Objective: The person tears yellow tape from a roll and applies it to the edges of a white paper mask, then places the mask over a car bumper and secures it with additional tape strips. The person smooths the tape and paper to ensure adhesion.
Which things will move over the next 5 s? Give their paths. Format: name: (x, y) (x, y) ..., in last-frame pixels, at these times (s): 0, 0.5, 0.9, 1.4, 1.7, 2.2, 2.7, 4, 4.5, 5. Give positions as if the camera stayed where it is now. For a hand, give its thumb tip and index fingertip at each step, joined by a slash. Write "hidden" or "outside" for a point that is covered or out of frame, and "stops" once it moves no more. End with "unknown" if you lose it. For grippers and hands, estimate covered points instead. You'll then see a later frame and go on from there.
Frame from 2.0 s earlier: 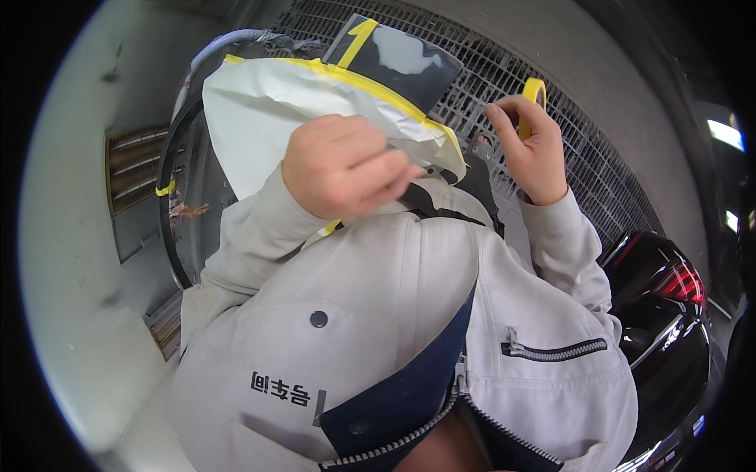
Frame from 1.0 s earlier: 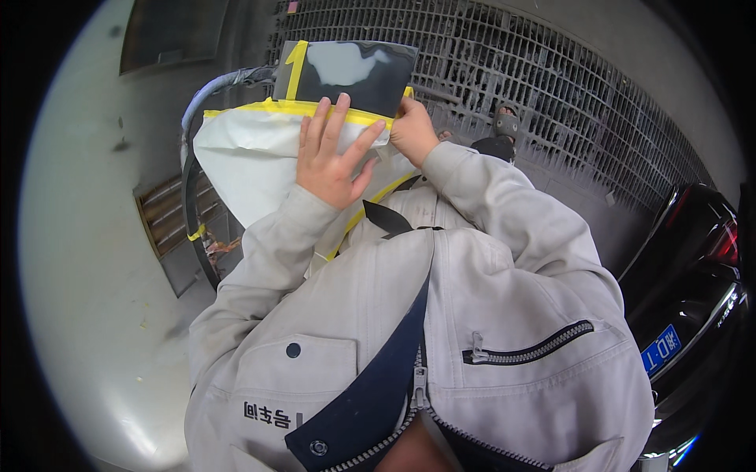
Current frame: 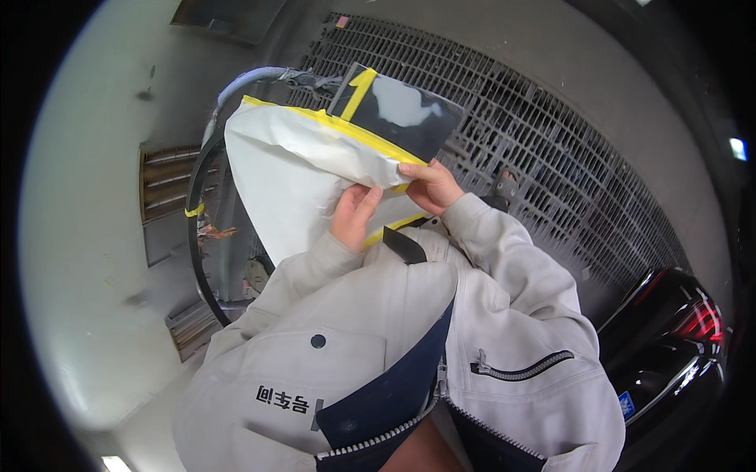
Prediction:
yellow masking tape roll: (400, 189) (412, 190) (421, 191) (427, 188) (431, 190) (479, 193) (545, 173) hidden (394, 16) (365, 39)
white masking paper with yellow taped edge: (295, 175) (289, 172) (290, 178) (290, 178) (293, 178) (297, 180) (320, 226) stops
large white masking paper with yellow taped edge: hidden hidden hidden hidden hidden (432, 230) (438, 223) (73, 129) (258, 120) (268, 122)
left hand: (376, 191)/(375, 182) (370, 151)/(380, 137) (380, 146)/(392, 133) (380, 142)/(393, 133) (384, 139)/(397, 132) (373, 143)/(388, 135) (424, 273)/(409, 240) (76, 380)/(60, 340) (243, 237)/(249, 233) (280, 208)/(247, 190)
right hand: (400, 166)/(389, 153) (420, 166)/(406, 155) (429, 164)/(422, 152) (431, 158)/(416, 150) (434, 161)/(421, 160) (474, 236)/(457, 219) (520, 196)/(523, 192) unknown

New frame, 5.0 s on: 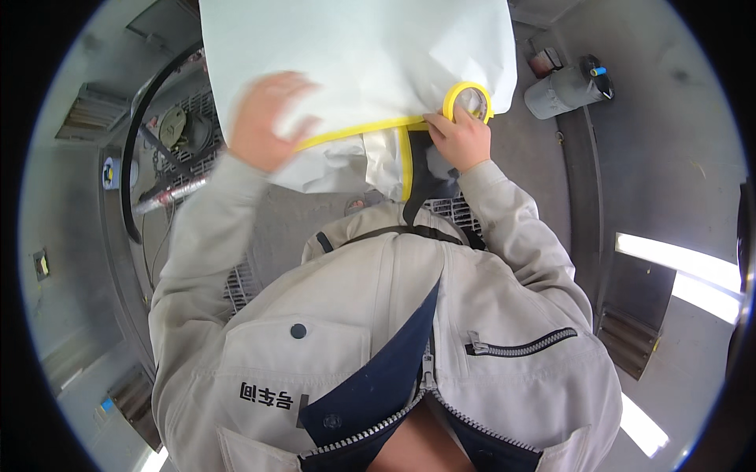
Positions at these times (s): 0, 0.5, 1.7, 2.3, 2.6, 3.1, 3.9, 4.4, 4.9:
yellow masking tape roll: (468, 105) (488, 112) (456, 161) (460, 132) (440, 159) (428, 150) (486, 156) (426, 125) (440, 127)
large white masking paper with yellow taped edge: (360, 61) (362, 69) (365, 72) (372, 68) (373, 65) (405, 70) (418, 75) (402, 67) (397, 69)
left hand: (306, 121)/(311, 86) (374, 126)/(399, 116) (368, 144)/(389, 123) (420, 165)/(429, 124) (415, 165)/(425, 123) (410, 166)/(411, 123) stops
right hand: (432, 125)/(428, 118) (443, 126)/(447, 118) (451, 121)/(451, 127) (436, 122)/(447, 121) (433, 118)/(431, 121) (418, 121)/(412, 122) (462, 147)/(458, 152) (413, 111)/(393, 134) (413, 123)/(404, 127)

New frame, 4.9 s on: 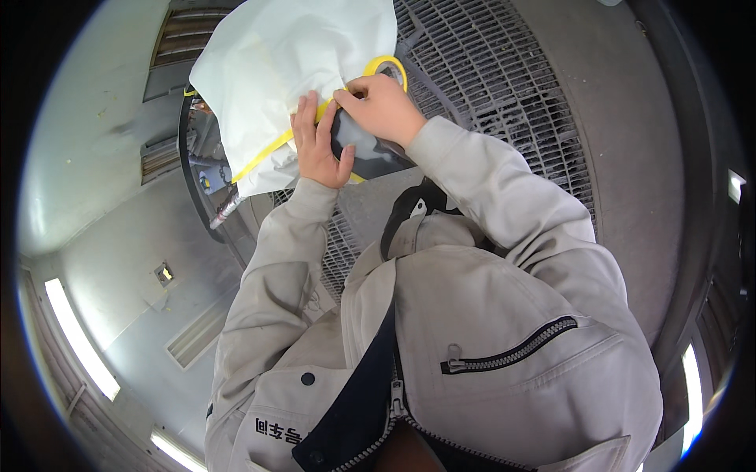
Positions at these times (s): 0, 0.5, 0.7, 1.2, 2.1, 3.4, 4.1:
yellow masking tape roll: (386, 77) (358, 71) (367, 70) (392, 70) (397, 63) (418, 101) (331, 134)
large white masking paper with yellow taped edge: (283, 61) (270, 64) (262, 65) (276, 71) (263, 79) (335, 55) (311, 73)
left hand: (353, 142)/(331, 101) (355, 141)/(333, 100) (355, 140)/(336, 100) (352, 142)/(313, 110) (330, 155)/(303, 126) (300, 112)/(316, 114) (289, 117)/(308, 120)
right hand: (335, 99)/(345, 100) (321, 94)/(323, 91) (328, 86)/(336, 92) (343, 93)/(373, 96) (349, 93)/(367, 78) (386, 89)/(396, 55) (320, 168)/(302, 131)

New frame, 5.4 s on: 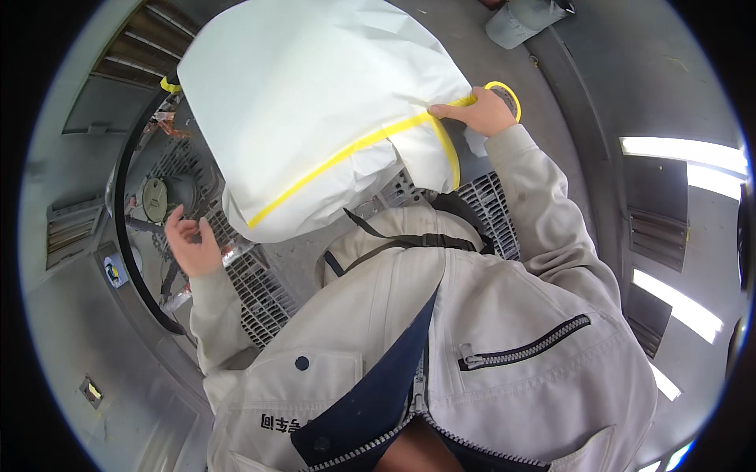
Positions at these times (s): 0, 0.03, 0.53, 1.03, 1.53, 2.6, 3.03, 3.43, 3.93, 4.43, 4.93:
yellow masking tape roll: (501, 103) (500, 102) (465, 85) (462, 109) (462, 119) (473, 122) (413, 61) hidden hidden hidden hidden
large white masking paper with yellow taped edge: (313, 88) (314, 88) (347, 72) (402, 68) (459, 54) (468, 30) (350, 58) (305, 86) (311, 79) (310, 87) (320, 87)
left hand: (209, 212)/(189, 198) (196, 216)/(174, 204) (436, 160)/(429, 116) (440, 155)/(418, 116) (446, 115)/(452, 94) (433, 79)/(426, 59) (404, 176)/(376, 147) (396, 218)/(354, 207) (335, 165)/(289, 139) (279, 136)/(250, 148) (274, 93)/(276, 86)
right hand: (435, 113)/(469, 105) (434, 112)/(468, 105) (442, 109)/(451, 110) (445, 105)/(442, 115) (453, 124)/(431, 122) (460, 124)/(444, 129) (380, 58)/(374, 64) (320, 46)/(303, 86) (326, 67)/(315, 82) (352, 65)/(345, 74) (345, 64)/(340, 72)

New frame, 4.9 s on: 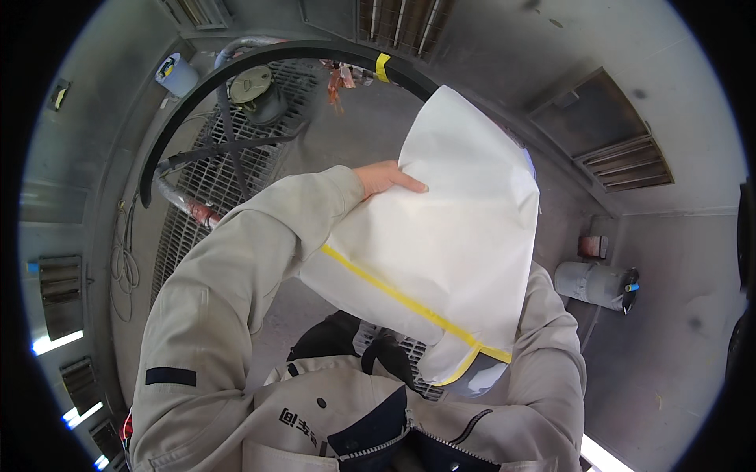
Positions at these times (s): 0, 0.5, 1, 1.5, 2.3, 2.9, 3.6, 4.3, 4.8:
yellow masking tape roll: hidden (525, 242) (514, 339) (486, 470) outside outside (561, 372) (466, 264) (465, 358)
torn strip of yellow tape: hidden hidden hidden hidden hidden (443, 460) (380, 320) (383, 246) (399, 345)
left hand: (426, 191)/(428, 178) (405, 187)/(401, 177) (397, 251)/(411, 220) (461, 461)/(467, 455) outside (441, 447)/(443, 445) (314, 263)/(319, 269) (356, 195)/(368, 191) (413, 192)/(415, 201)
right hand: (475, 221)/(465, 218) (526, 217)/(517, 210) (532, 352)/(534, 342) outside/(496, 469) outside outside/(434, 467) (580, 378)/(588, 363) (392, 292)/(395, 289) (395, 376)/(400, 373)

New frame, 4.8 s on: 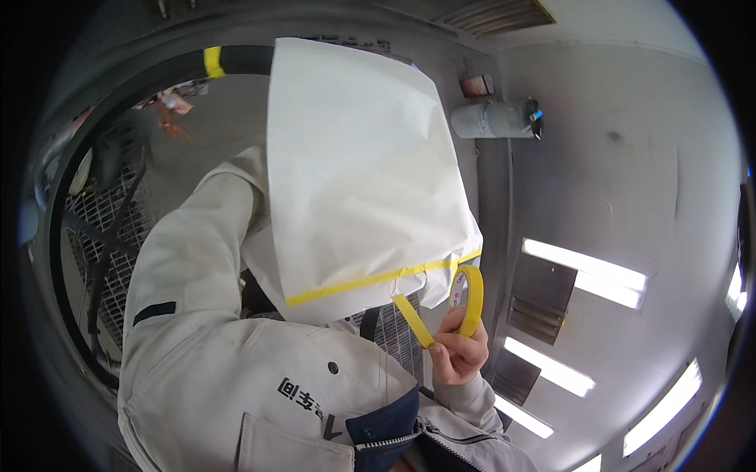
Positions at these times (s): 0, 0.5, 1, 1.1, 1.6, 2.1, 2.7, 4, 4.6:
yellow masking tape roll: (467, 300) (453, 317) (440, 310) (440, 309) (461, 291) (424, 206) (259, 121) (362, 145) (384, 163)
large white masking paper with yellow taped edge: (360, 171) (361, 175) (361, 171) (361, 171) (366, 169) (338, 189) (340, 281) (373, 246) (346, 216)
torn strip of yellow tape: (413, 321) (415, 328) (400, 323) (401, 322) (416, 303) (361, 221) (218, 171) (293, 156) (288, 156)
left hand: (293, 141)/(299, 147) (289, 137)/(294, 143) (306, 130)/(312, 136) (307, 128)/(314, 134) (316, 113)/(329, 119) (321, 132)/(348, 132) (274, 144)/(308, 137) (308, 140)/(329, 147) (300, 140)/(321, 153)
right hand: (430, 344)/(432, 340) (425, 352)/(424, 350) (413, 345)/(413, 342) (413, 344)/(414, 341) (423, 329)/(428, 323) (379, 249)/(381, 248) (233, 189)/(236, 184) (315, 166)/(324, 163) (324, 169)/(344, 173)

